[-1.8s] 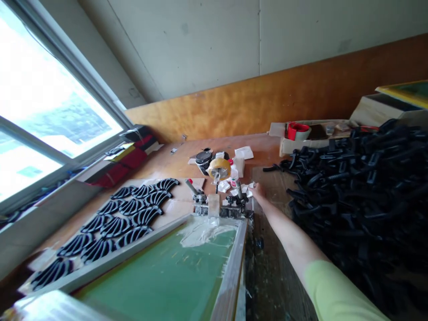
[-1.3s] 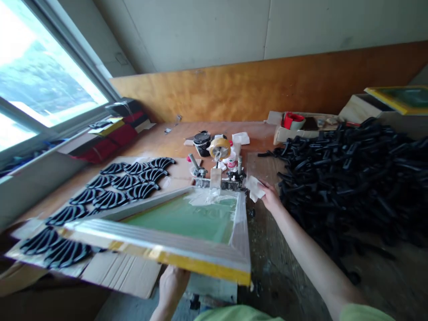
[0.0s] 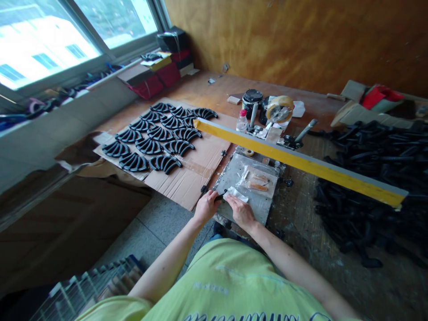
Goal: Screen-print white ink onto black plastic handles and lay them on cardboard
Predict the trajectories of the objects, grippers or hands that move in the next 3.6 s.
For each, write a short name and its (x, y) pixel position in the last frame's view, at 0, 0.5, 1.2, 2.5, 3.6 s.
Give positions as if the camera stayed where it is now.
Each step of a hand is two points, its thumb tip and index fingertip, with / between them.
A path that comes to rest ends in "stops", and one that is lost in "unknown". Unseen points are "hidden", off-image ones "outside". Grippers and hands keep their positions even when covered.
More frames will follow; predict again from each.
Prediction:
white wiping cloth: (236, 194) (238, 197) (228, 194) (231, 190) (224, 187)
right hand: (235, 206)/(224, 198) (235, 207)/(225, 202) (226, 192)/(229, 190) (233, 194)/(235, 192) (227, 191)/(230, 188)

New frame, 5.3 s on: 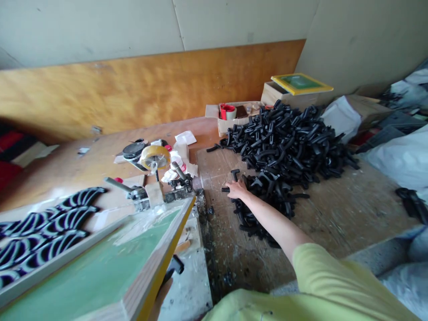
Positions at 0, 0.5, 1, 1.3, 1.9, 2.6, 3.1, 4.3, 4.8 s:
screen-printing frame with green mesh and yellow edge: (107, 263) (107, 263) (107, 263) (107, 263) (107, 263) outside (153, 291) outside (45, 304)
small wooden squeegee: (154, 194) (154, 194) (154, 194) (154, 194) (154, 194) (154, 194) (158, 227) (85, 262) (19, 300)
black plastic handle: (227, 189) (233, 200) (183, 239) (169, 244) (165, 244) hidden hidden hidden (162, 247)
right hand: (230, 195)/(227, 188) (233, 204)/(232, 200) (189, 237)/(198, 232) (174, 242)/(178, 237) (167, 252)/(165, 237) unknown

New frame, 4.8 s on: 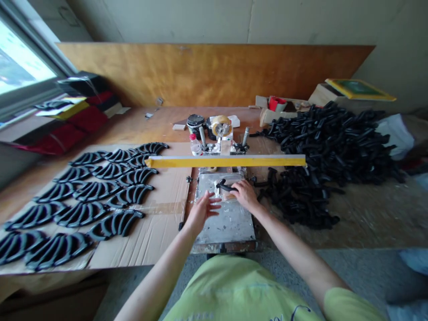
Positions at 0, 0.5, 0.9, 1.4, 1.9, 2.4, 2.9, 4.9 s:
screen-printing frame with green mesh and yellow edge: (226, 160) (226, 160) (226, 160) (228, 201) (224, 207) (224, 209) (226, 209) (230, 164)
small wooden squeegee: (225, 148) (225, 148) (225, 148) (225, 148) (217, 180) (215, 174) (214, 185) (224, 150)
black plastic handle: (226, 187) (171, 225) (171, 229) stops
black plastic handle: hidden (260, 199) (226, 190) hidden hidden hidden hidden (162, 234)
left hand: (207, 189)/(213, 191) (177, 225)/(174, 237) (179, 177)/(183, 180) (184, 186)/(194, 186) (198, 206)/(197, 199) (199, 206)/(198, 199) (198, 205)/(197, 199) (161, 233)/(161, 243)
right hand: (229, 196)/(228, 193) (259, 198)/(260, 198) (232, 192)/(228, 190) (254, 173)/(250, 171) (228, 180)/(226, 179) (228, 177)/(224, 175) (230, 186)/(225, 189) (264, 182)/(269, 182)

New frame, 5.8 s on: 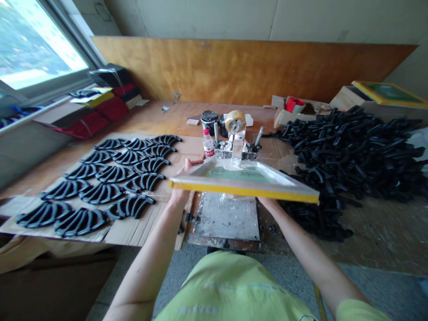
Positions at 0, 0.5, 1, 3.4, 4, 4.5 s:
screen-printing frame with green mesh and yellow edge: (242, 178) (233, 204) (233, 205) (235, 198) (232, 205) (233, 205)
small wooden squeegee: (237, 150) (233, 167) (230, 183) (236, 155) (231, 188) (232, 186)
left hand: (189, 162)/(202, 167) (205, 198)/(204, 192) (205, 198)/(204, 193) (196, 181)/(204, 182) (206, 202)/(204, 195) (206, 200)/(204, 194)
right hand: (252, 187)/(246, 180) (235, 172)/(234, 170) (238, 187)/(233, 189) (264, 171)/(260, 163) (237, 190)/(234, 191) (232, 187)/(229, 185)

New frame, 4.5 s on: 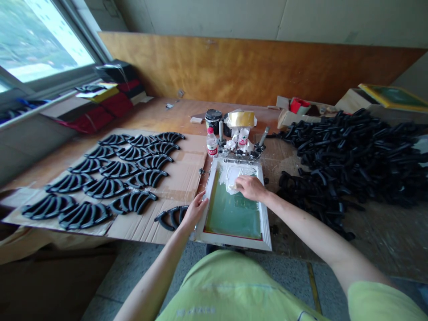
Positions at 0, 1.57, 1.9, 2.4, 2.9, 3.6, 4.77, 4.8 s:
screen-printing frame with green mesh and yellow edge: (235, 204) (250, 158) (250, 158) (249, 156) (241, 192) (236, 205) (255, 161) (269, 153)
small wooden squeegee: (235, 185) (242, 145) (242, 145) (242, 145) (242, 145) (235, 186) (239, 145) (239, 145)
black plastic handle: hidden (273, 187) (235, 187) (235, 186) hidden hidden (240, 186) (240, 186)
left hand: (209, 199)/(207, 192) (168, 218)/(165, 232) (190, 163)/(198, 166) (198, 149)/(207, 163) (199, 173)/(208, 175) (209, 198)/(207, 192) (203, 161)/(210, 162) (207, 167)/(213, 167)
right hand: (236, 187)/(233, 184) (273, 192)/(273, 188) (239, 190)/(236, 187) (240, 190)/(236, 188) (270, 172)/(265, 168) (240, 189)/(237, 192) (251, 187)/(249, 183) (248, 189)/(246, 185)

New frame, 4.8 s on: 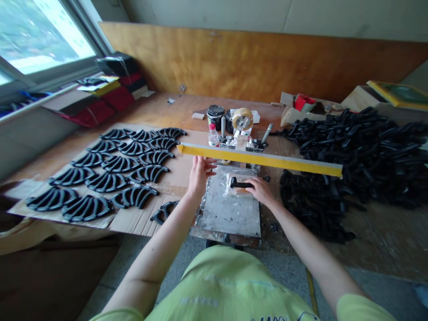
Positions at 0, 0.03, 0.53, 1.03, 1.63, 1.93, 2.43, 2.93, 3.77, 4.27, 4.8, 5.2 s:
screen-printing frame with green mesh and yellow edge: (256, 159) (271, 151) stops
black plastic handle: (186, 211) (186, 211) (186, 211) (186, 211) (186, 211) (181, 210) (180, 204) (182, 200) (188, 161) (205, 137) stops
black plastic handle: (177, 211) (177, 211) (177, 211) (177, 211) (177, 211) (177, 211) (173, 206) (174, 203) (181, 161) (200, 137) stops
black plastic handle: (167, 210) (167, 210) (167, 210) (167, 210) (167, 210) (167, 210) (165, 209) (166, 205) (174, 161) (196, 137) stops
black plastic handle: (158, 217) (158, 217) (158, 217) (158, 217) (158, 217) (147, 216) (143, 213) (147, 208) (164, 161) (189, 135) stops
black plastic handle: (241, 184) (241, 183) (155, 217) (151, 225) (150, 224) (147, 220) (145, 218) (145, 217) (161, 166) (186, 137) stops
black plastic handle: hidden hidden hidden (281, 183) (236, 183) (240, 184) (240, 184) (240, 184) (240, 184) hidden hidden hidden
left hand: (204, 157)/(211, 158) (209, 163)/(215, 164) (167, 216)/(175, 220) (159, 223)/(161, 233) (171, 223)/(167, 219) (168, 221)/(163, 217) (165, 222)/(162, 213) (174, 215)/(166, 208) (179, 169)/(178, 170) (197, 139)/(197, 140) (190, 144)/(190, 140) (190, 152)/(195, 153)
right hand: (252, 184)/(250, 181) (249, 186)/(248, 183) (273, 192)/(272, 191) (274, 184)/(274, 176) (228, 192)/(223, 191) (182, 216)/(183, 213) (176, 217)/(178, 209) (177, 215)/(175, 210) (185, 174)/(182, 169) (201, 143)/(202, 136) (193, 149)/(193, 141) (226, 181)/(222, 176)

